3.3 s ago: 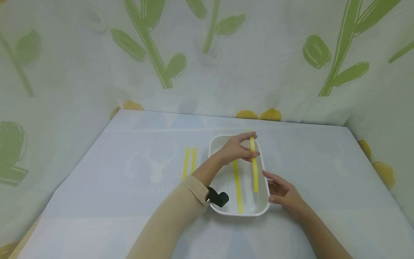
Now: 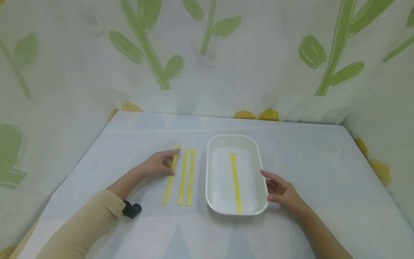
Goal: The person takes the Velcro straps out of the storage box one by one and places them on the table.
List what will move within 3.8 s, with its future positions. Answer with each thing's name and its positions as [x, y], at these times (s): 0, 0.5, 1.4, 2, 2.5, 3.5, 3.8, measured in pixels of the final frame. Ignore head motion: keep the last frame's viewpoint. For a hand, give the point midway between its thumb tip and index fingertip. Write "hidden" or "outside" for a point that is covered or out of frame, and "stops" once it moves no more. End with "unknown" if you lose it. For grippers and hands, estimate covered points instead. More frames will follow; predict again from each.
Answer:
left hand: [176, 162] [175, 164] [179, 157] [190, 140] [212, 141] [237, 154] [234, 157]

